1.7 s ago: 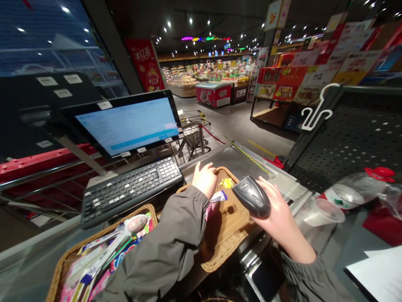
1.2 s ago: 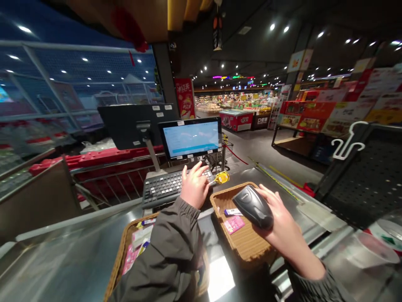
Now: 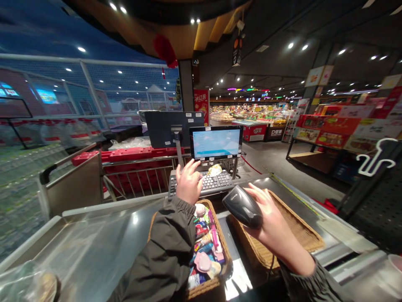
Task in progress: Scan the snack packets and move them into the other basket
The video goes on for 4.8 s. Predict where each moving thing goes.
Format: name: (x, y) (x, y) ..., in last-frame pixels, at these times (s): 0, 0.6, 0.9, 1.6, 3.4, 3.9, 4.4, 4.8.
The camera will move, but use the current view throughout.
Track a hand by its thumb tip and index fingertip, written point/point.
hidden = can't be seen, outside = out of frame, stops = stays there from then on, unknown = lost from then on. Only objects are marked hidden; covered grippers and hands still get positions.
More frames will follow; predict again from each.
black handheld barcode scanner: (242, 207) (240, 206) (236, 206) (229, 209) (304, 198) (305, 199) (299, 198) (303, 199)
small yellow snack packet: (215, 170) (209, 172) (204, 182) (198, 212) hidden hidden hidden hidden
left hand: (202, 177)/(202, 182) (198, 179)/(198, 184) (192, 189)/(193, 193) (188, 217)/(190, 223) (251, 213)/(251, 209) unknown
right hand: (245, 220)/(239, 200) (245, 219)/(237, 200) (241, 220)/(233, 201) (234, 223)/(228, 206) (304, 208)/(301, 192) (305, 208)/(302, 191) (300, 208)/(296, 193) (304, 209)/(301, 193)

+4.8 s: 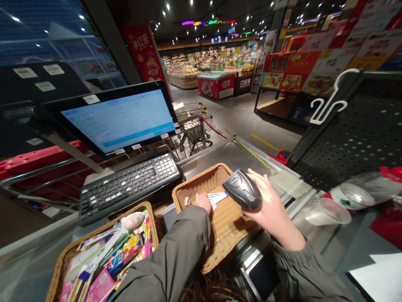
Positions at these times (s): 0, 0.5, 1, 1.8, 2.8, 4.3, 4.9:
black handheld barcode scanner: (243, 190) (242, 194) (242, 198) (145, 257) (102, 283) outside outside
white and purple snack stick: (216, 196) (213, 195) (209, 193) (69, 237) (48, 237) outside outside
right hand: (243, 204)/(241, 182) (242, 207)/(240, 186) (242, 211)/(239, 189) (153, 274)/(138, 247) outside/(94, 276) outside outside

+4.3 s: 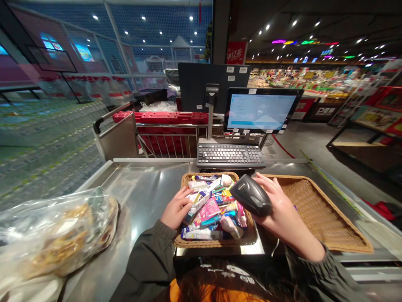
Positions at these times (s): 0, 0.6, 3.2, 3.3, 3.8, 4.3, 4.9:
black handheld barcode scanner: (251, 195) (227, 213) (365, 216) (367, 214) (348, 205) (311, 195) (304, 193)
pink snack packet: (275, 209) (275, 209) hidden (313, 190) (298, 163) (267, 156) (259, 153)
left hand: (191, 204)/(194, 208) (185, 218)/(186, 222) unknown
right hand: (253, 209)/(247, 190) (231, 225)/(222, 205) (360, 224)/(364, 203) (358, 221)/(367, 201) (342, 214)/(350, 190) (307, 205)/(311, 185) (301, 204)/(304, 185)

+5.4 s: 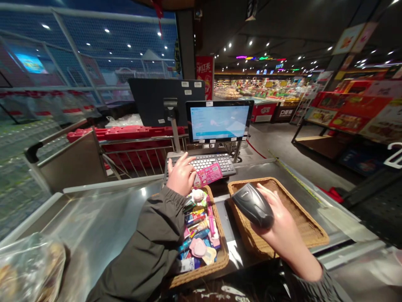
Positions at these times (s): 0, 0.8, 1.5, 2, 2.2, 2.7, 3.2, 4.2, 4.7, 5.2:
black handheld barcode scanner: (252, 206) (229, 211) (221, 217) (267, 205) (294, 209) (321, 210) (324, 205) (321, 202) (288, 200) (246, 206)
pink snack packet: (208, 174) (182, 221) (177, 265) stops
white and purple snack stick: (253, 206) (253, 206) (253, 206) (253, 206) (253, 206) (253, 206) (254, 206) (269, 178) (236, 166) (207, 168)
left hand: (194, 172)/(195, 177) (167, 217)/(169, 223) (165, 256)/(166, 259) (199, 220)/(201, 214) (229, 214)/(230, 208) (258, 201)/(261, 202) (253, 205)/(256, 203) (266, 175)/(262, 177) (227, 167)/(225, 173) (189, 173)/(188, 181)
right hand: (253, 218)/(250, 197) (231, 224)/(227, 201) (220, 231)/(217, 205) (264, 216)/(265, 193) (289, 219)/(293, 198) (317, 219)/(320, 201) (321, 212)/(323, 196) (315, 209)/(320, 192) (287, 210)/(285, 187) (249, 218)/(242, 195)

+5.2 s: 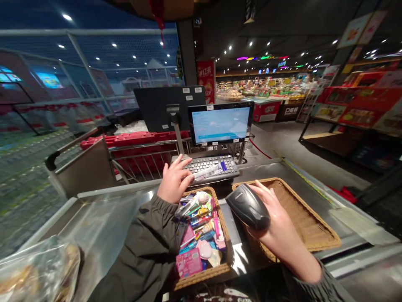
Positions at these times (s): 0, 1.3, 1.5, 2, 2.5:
black handheld barcode scanner: (248, 207) (242, 214) (240, 214) (234, 216) (231, 215)
white and purple snack stick: (209, 170) (195, 186) (192, 195) (189, 223) (185, 237)
left hand: (192, 175)/(191, 184) (179, 191)/(179, 199) (177, 198)/(176, 207) (174, 223)/(174, 229) (171, 241)/(173, 244)
right hand: (252, 219)/(244, 196) (245, 229)/(236, 210) (243, 229)/(235, 211) (236, 229)/(230, 210) (234, 228)/(228, 206)

